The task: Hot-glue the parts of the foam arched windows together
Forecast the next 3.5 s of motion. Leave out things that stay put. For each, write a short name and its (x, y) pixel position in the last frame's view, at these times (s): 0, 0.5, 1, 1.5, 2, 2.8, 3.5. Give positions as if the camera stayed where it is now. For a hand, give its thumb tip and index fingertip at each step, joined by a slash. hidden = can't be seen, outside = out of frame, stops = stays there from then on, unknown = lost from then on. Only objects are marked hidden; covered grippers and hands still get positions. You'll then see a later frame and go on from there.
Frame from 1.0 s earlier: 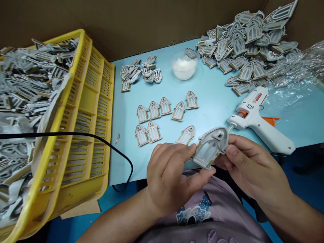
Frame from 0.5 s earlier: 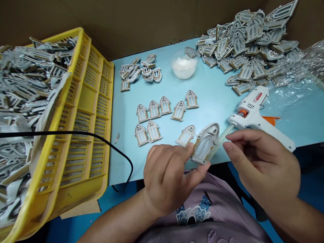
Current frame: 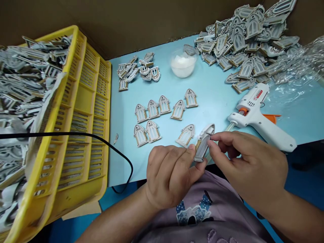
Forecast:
assembled grey foam arched window: (204, 142) (204, 142) (199, 143) (199, 145) (213, 92) (224, 79) (224, 79)
left hand: (202, 158)/(195, 151) (201, 156)/(197, 151) (204, 160)/(189, 146) (201, 161)/(187, 144) (213, 98)/(205, 91) (188, 145)/(180, 123) (201, 107)/(197, 84)
right hand: (212, 139)/(214, 141) (213, 137)/(214, 144) (235, 141)/(232, 153) (246, 137)/(245, 155) (241, 148)/(240, 155) (231, 155)/(232, 157) (239, 165)/(227, 162)

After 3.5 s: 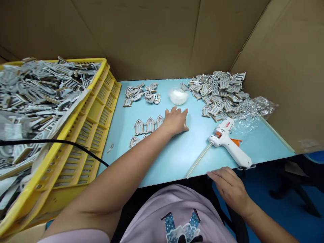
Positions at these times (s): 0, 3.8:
white hot glue gun: (225, 138) (242, 161)
left hand: (189, 128)/(187, 111) (183, 144)/(189, 141)
right hand: (215, 178)/(206, 175) (253, 188)/(240, 180)

